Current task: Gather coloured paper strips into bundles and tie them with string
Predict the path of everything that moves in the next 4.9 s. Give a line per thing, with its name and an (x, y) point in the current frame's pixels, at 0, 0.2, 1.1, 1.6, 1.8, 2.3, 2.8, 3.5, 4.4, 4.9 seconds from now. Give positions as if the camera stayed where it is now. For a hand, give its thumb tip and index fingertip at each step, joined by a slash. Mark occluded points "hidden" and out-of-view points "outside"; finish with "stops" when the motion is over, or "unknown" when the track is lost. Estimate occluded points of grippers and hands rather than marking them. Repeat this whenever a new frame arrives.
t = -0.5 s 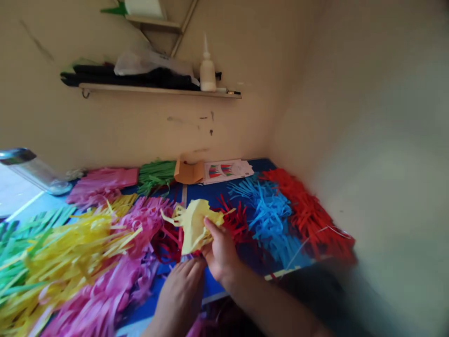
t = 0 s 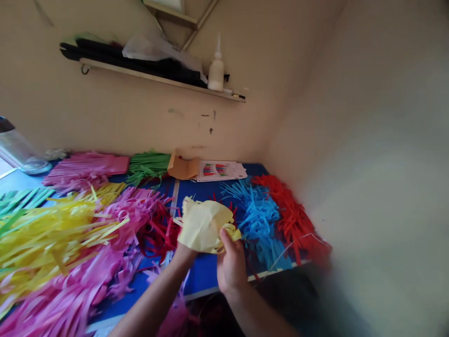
yellow fringed paper bundle: (205, 226) (188, 232) (208, 228) (208, 238) (205, 233) (210, 232) (210, 234) (211, 235) (209, 230) (207, 231)
right hand: (222, 227)/(215, 226) (215, 230)/(211, 234) (238, 211)/(235, 211) (219, 253)/(208, 246) (228, 237)/(216, 234) (229, 247)/(219, 244) (220, 229)/(224, 234) (218, 226)/(223, 229) (220, 232)/(217, 230) (218, 224)/(221, 226)

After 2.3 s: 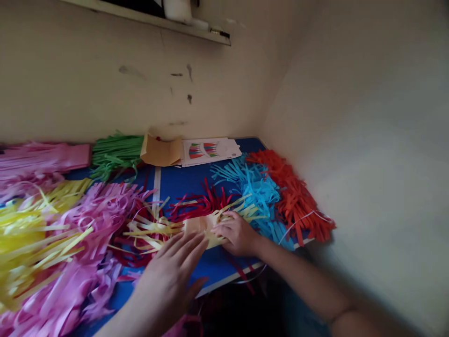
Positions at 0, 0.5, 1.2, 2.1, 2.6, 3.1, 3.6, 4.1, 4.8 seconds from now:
left hand: (190, 270)/(198, 244) (189, 226)/(189, 234) (191, 224)/(187, 229) (187, 234)/(191, 236) (186, 224)/(184, 232) (185, 223)/(189, 226) (187, 225)/(192, 228) (183, 232)/(185, 235) (183, 231)/(196, 229)
right hand: (223, 242)/(211, 240) (212, 221)/(218, 226) (209, 218)/(215, 220) (213, 225)/(209, 222) (210, 215)/(214, 217) (209, 219)/(209, 218) (204, 219)/(206, 221) (212, 223)/(217, 221) (210, 219)/(211, 218)

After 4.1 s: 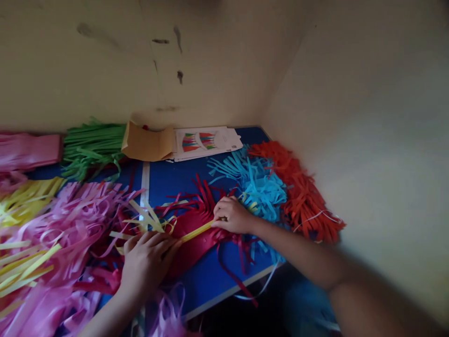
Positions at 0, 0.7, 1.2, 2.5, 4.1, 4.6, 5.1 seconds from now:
left hand: (177, 241)/(179, 242) (176, 239)/(192, 236) (184, 230)/(188, 234) (187, 229)/(192, 234) unknown
right hand: (211, 227)/(216, 224) (208, 223)/(209, 221) (200, 224)/(204, 223) (201, 222)/(205, 224) (228, 187)/(226, 187) (204, 165)/(207, 161) (184, 209)/(180, 207)

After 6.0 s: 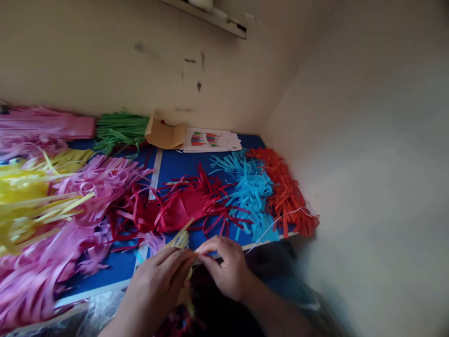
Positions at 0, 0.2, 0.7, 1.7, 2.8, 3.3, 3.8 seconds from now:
yellow fringed paper bundle: (185, 279) (189, 276) (192, 278) (199, 269) hidden (197, 289) (189, 298)
white string: (264, 236) (264, 236) (264, 236) (264, 236) (254, 252) (227, 250) (202, 267)
left hand: (193, 261)/(195, 258) (199, 264)/(197, 260) (202, 269)/(200, 267) (208, 264)/(208, 267) unknown
right hand: (199, 255)/(197, 254) (201, 257)/(201, 253) (207, 259)/(206, 263) (208, 267)/(209, 271) (334, 201)/(331, 205) (224, 252)/(213, 270) (202, 273)/(206, 294)

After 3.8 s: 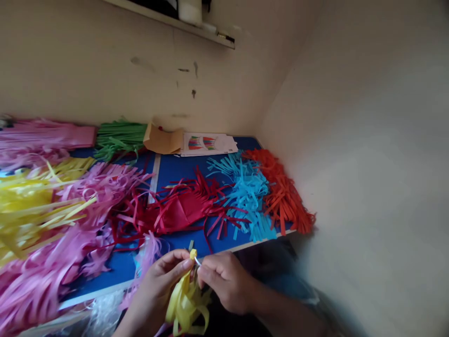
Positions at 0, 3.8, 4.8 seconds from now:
light green fringed paper bundle: hidden (161, 182) (110, 226)
left hand: (194, 262)/(189, 261) (39, 220)/(17, 184) (57, 276)/(99, 238)
right hand: (199, 270)/(203, 290) (171, 189)/(167, 190) (97, 232)/(95, 225)

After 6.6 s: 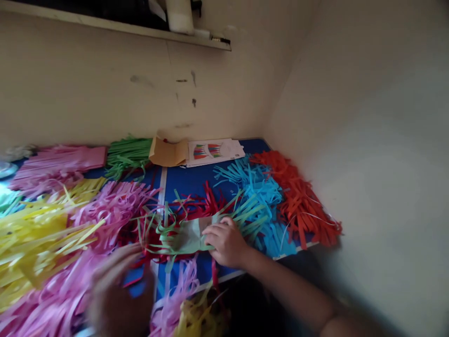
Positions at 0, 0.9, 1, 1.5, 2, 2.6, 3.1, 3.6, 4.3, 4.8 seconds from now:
light green fringed paper bundle: (191, 235) (199, 230) (199, 231) (203, 226) (198, 225) (194, 225) (197, 223) (205, 220) (195, 222) (194, 222)
right hand: (209, 246)/(206, 244) (208, 224)/(214, 225) (208, 224)/(214, 224) (214, 214)/(217, 211) (215, 230)/(207, 225) (204, 221)/(210, 221) (206, 221)/(212, 220) (220, 208)/(221, 211) (200, 222)/(203, 221) (205, 220)/(207, 218)

